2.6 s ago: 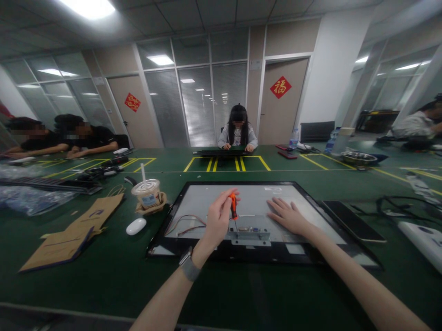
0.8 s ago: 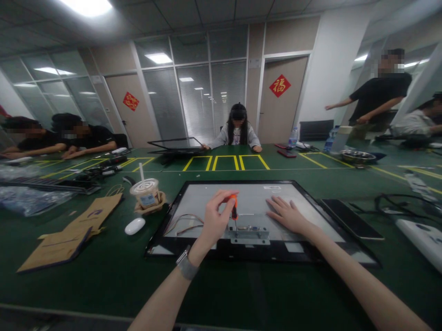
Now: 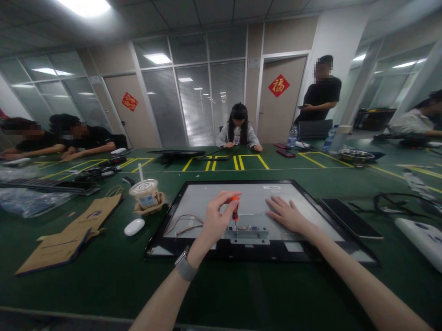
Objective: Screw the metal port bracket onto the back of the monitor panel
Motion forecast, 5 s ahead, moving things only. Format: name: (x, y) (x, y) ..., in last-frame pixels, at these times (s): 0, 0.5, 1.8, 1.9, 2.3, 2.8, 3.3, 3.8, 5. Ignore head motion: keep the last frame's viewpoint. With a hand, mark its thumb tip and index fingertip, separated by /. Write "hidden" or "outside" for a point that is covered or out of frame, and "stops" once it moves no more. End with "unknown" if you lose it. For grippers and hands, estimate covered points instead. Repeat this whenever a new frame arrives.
orange and black screwdriver: (235, 211) (233, 213) (235, 214) (233, 212) (235, 212) (235, 211) (242, 210) (249, 218) (260, 215)
left hand: (236, 201)/(241, 196) (234, 201)/(238, 196) (237, 202)/(241, 197) (234, 200)/(239, 194) (237, 201)/(241, 196) (235, 201)/(241, 191) (239, 204)/(236, 192) (249, 214)/(247, 203) (262, 207)/(266, 200)

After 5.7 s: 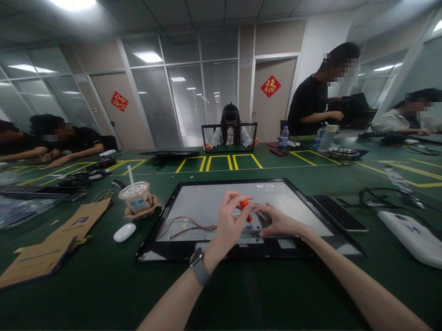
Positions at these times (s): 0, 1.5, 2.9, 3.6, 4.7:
left hand: (248, 203)/(252, 199) (257, 204)/(262, 196) (248, 204)/(254, 194) (253, 207)/(260, 200) (248, 201)/(255, 197)

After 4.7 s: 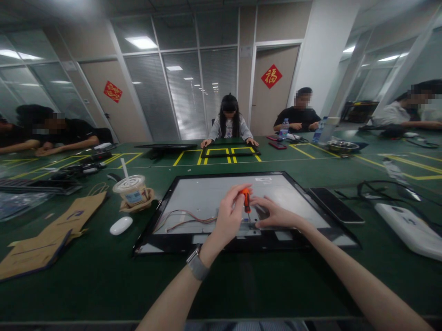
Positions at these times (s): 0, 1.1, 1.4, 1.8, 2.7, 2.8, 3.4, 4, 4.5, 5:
left hand: (246, 195)/(254, 190) (253, 200)/(258, 193) (247, 198)/(256, 190) (249, 198)/(254, 187) (250, 199)/(254, 191) (252, 200)/(253, 194) (248, 201)/(255, 188) stops

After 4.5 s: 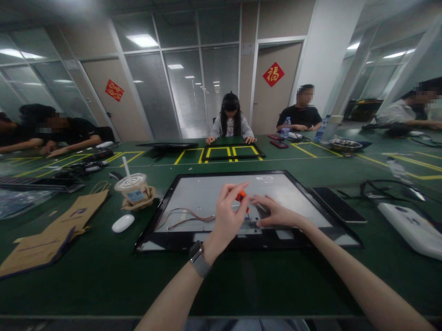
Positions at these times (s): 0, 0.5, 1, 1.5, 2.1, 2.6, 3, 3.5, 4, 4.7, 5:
left hand: (246, 196)/(249, 183) (248, 198)/(252, 188) (245, 197)/(251, 184) (247, 199)/(251, 188) (243, 195)/(252, 188) (252, 200)/(255, 193) (247, 196)/(250, 188) (245, 194)/(251, 186) (248, 196)/(251, 192) (237, 192)/(247, 184) (244, 194)/(247, 189)

